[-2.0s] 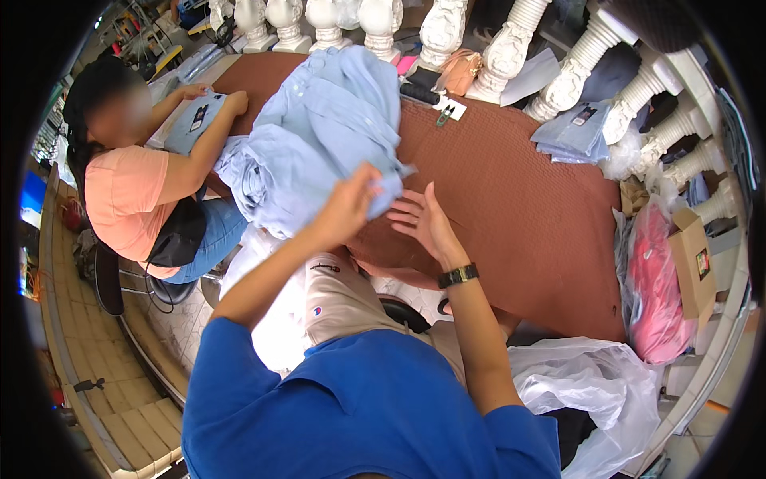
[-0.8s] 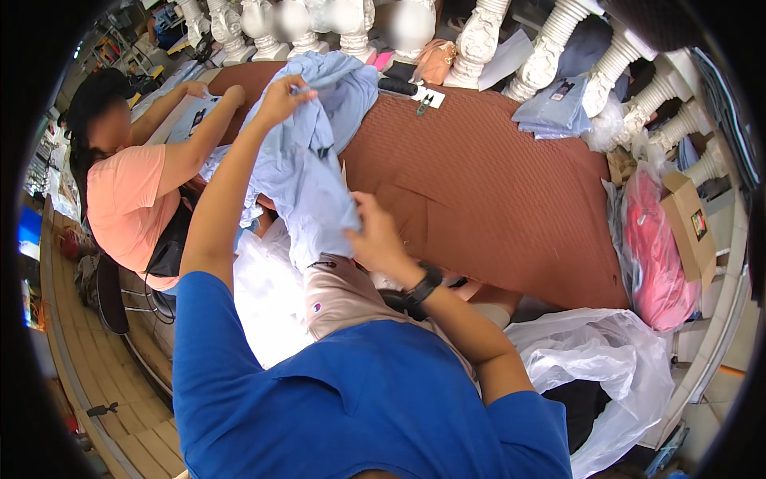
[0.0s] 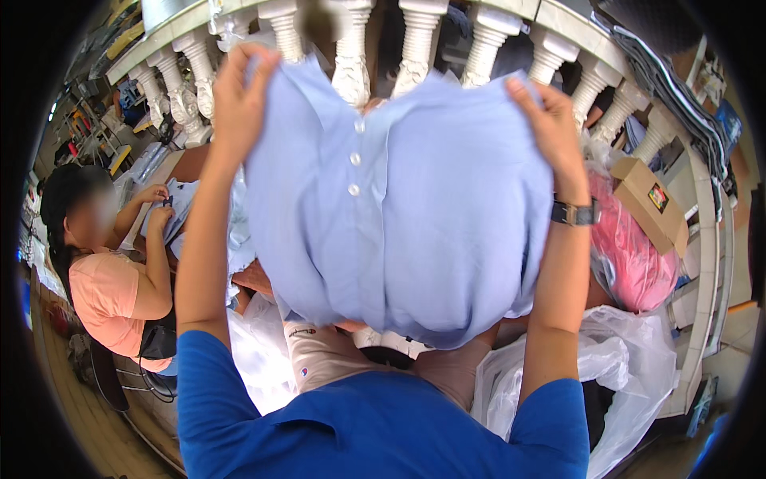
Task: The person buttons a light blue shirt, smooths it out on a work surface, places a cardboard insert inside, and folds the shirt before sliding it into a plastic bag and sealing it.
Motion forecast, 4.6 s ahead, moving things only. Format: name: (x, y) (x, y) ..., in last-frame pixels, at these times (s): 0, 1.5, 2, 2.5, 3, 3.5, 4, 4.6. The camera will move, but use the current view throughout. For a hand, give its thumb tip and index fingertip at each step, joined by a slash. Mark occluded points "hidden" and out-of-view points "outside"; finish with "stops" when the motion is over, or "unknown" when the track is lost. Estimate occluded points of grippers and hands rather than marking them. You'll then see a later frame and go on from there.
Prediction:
light blue button shirt: (395, 210) (416, 286) (402, 275) (408, 272) (413, 285) (414, 285) (405, 272) (405, 272)
dark green thread snips: (372, 168) (372, 168) (379, 165) (412, 177) (394, 251) (391, 252) (419, 236) (375, 258)
left hand: (279, 61)/(275, 65) (398, 237)/(392, 236) (370, 235)/(370, 239) (357, 267)/(353, 250) (374, 248)/(369, 247) (379, 245)/(376, 245) (330, 263)/(328, 267) (342, 264)/(343, 269)
right hand: (511, 89)/(506, 103) (410, 191)/(413, 191) (370, 179)/(376, 171) (406, 173)/(403, 175) (387, 258)/(392, 251) (388, 258)/(391, 252) (408, 244)/(414, 238) (376, 267)/(380, 261)

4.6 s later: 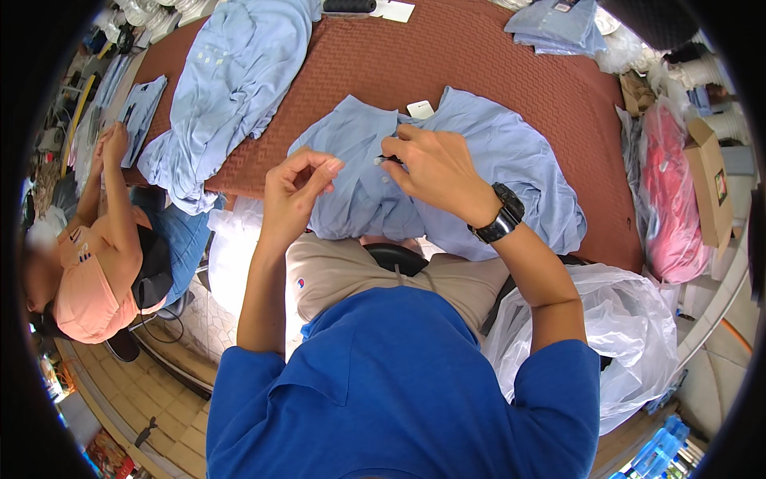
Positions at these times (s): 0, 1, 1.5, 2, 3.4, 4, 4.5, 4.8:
light blue button shirt: (431, 198) (450, 174) (455, 179) (425, 185) (437, 178) stops
dark green thread snips: (390, 158) (404, 154) (415, 164) (440, 163) hidden hidden hidden hidden
left hand: (338, 164)/(340, 169) (380, 168)/(372, 157) (382, 150)/(380, 151) (374, 150)/(378, 154) (384, 155)/(391, 168) (385, 158)/(390, 167) (388, 159)/(392, 168) (382, 174)/(382, 177)
right hand: (390, 163)/(396, 154) (387, 159)/(390, 161) (394, 161)/(395, 154) (413, 146)/(423, 143) (397, 175)/(386, 197) (398, 178)/(390, 195) (400, 176)/(390, 195) (400, 174)/(399, 198)

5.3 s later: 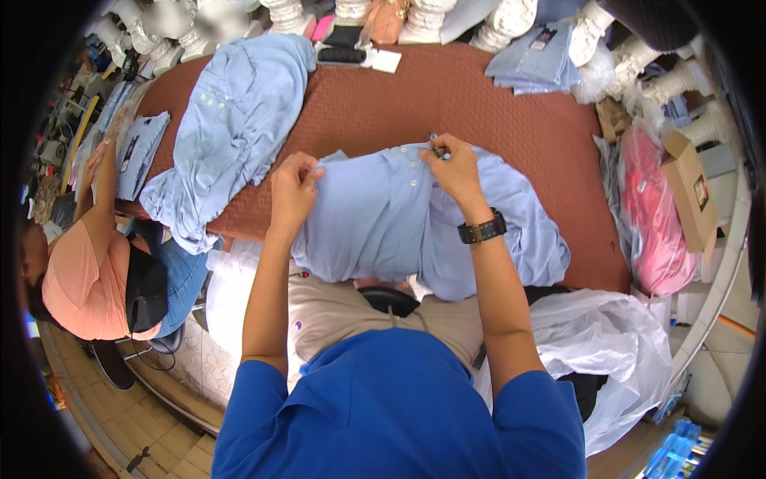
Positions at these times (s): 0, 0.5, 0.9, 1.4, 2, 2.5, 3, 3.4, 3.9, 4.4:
light blue button shirt: (413, 222) (404, 213) (419, 215) (429, 208) (411, 196) (411, 199) (421, 199) (422, 206) (432, 190) (418, 202)
dark green thread snips: (438, 148) (397, 58) (391, 64) stops
left hand: (321, 172)/(316, 168) (323, 162)/(309, 156) (319, 168)/(310, 166) (348, 147)/(341, 122) (357, 248)/(367, 231) (404, 265)/(396, 253) (408, 267)/(401, 258) (411, 286)/(410, 282) (335, 290)/(329, 278) (342, 308)/(338, 302)
right hand: (415, 152)/(426, 146) (396, 68)/(407, 50) (480, 182)/(478, 158) (508, 169)/(509, 155) (379, 237)/(370, 200) (432, 196)/(428, 177) (488, 140)/(496, 131) (467, 182)/(460, 168) (536, 93)/(536, 87) (482, 171)/(480, 157)

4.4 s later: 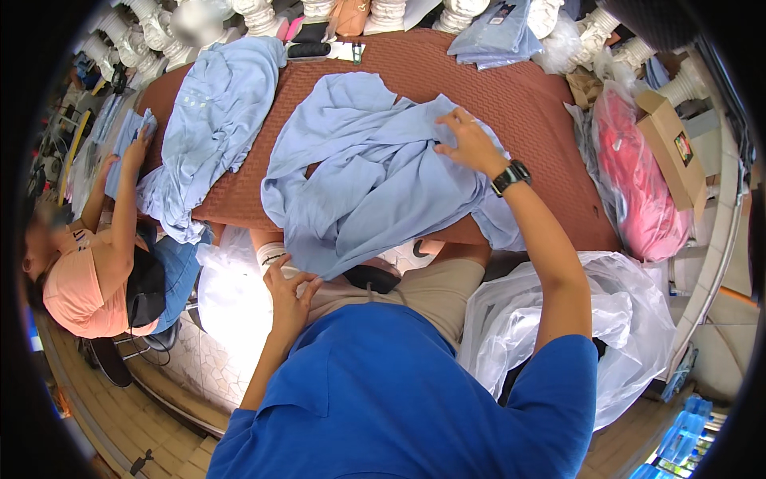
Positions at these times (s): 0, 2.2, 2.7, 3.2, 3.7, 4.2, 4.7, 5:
light blue button shirt: (383, 174) (305, 50) (223, 72) (203, 70) (426, 161) (414, 163) (427, 170) (415, 167)

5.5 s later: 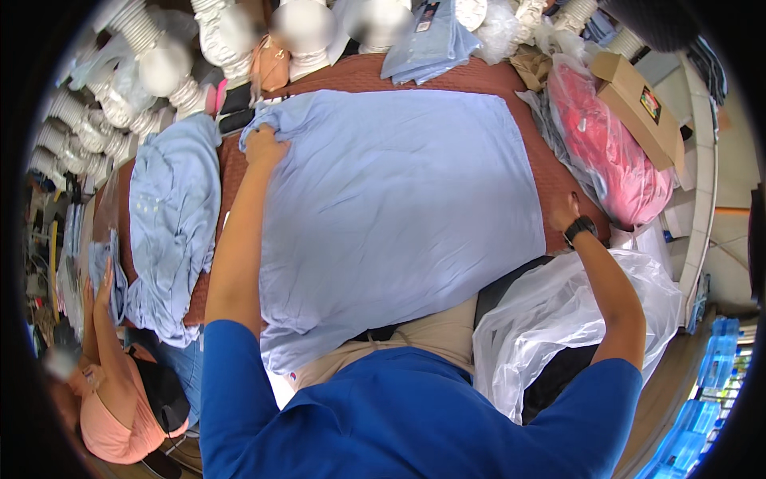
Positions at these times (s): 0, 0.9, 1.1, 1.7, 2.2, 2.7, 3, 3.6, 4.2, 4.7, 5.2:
light blue button shirt: (395, 210) (391, 197) (381, 201) (378, 205) (378, 205) (378, 205) (378, 205) (385, 197) (391, 198) stops
left hand: (281, 139)/(259, 133) (283, 79)/(271, 75) (298, 114)/(284, 94) unknown
right hand: (549, 205)/(548, 197) (511, 110)/(517, 106) (479, 118)/(489, 103) (449, 160)/(473, 142) (447, 180)/(477, 162) (418, 184)/(429, 156) (457, 130)/(461, 108) (465, 102)/(463, 88) (416, 102)/(417, 96) (414, 99)/(416, 96) (437, 98)/(437, 83)

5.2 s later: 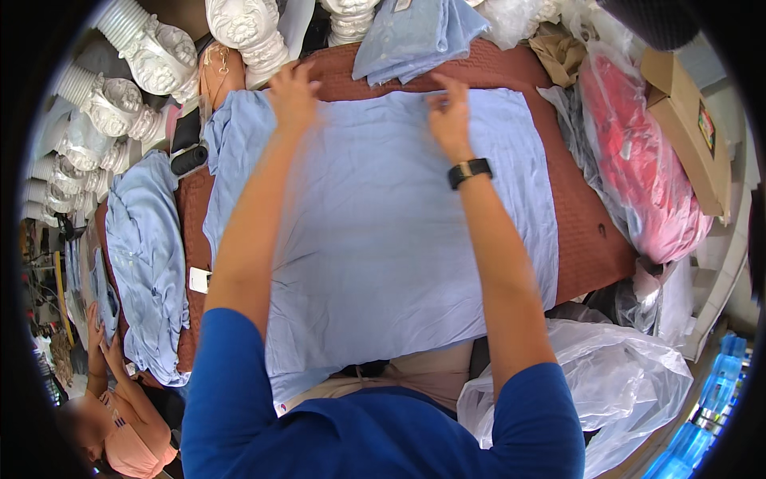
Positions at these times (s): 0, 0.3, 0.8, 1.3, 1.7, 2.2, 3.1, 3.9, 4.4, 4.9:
light blue button shirt: (383, 228) (373, 228) (373, 239) (378, 250) (376, 256) (357, 229) stops
clear plastic bag with white insert: hidden hidden hidden hidden hidden (648, 266) (350, 303) (351, 288) (353, 295) (350, 299)
left hand: (307, 86)/(307, 64) (245, 106)/(244, 100) (264, 200)/(255, 169) (296, 341)/(277, 311) (310, 341)/(288, 309) (349, 344)/(333, 309) (189, 326)/(181, 292) (266, 236)/(264, 230) (265, 242)/(266, 241) (267, 276)/(269, 267)
right hand: (438, 99)/(438, 80) (494, 100)/(491, 89) (521, 170)/(522, 158) (560, 268)/(564, 262) (552, 261)/(555, 251) (662, 265)/(672, 265) (450, 334)/(409, 325) (290, 263)/(282, 240) (291, 267)/(281, 247) (289, 270)/(281, 249)

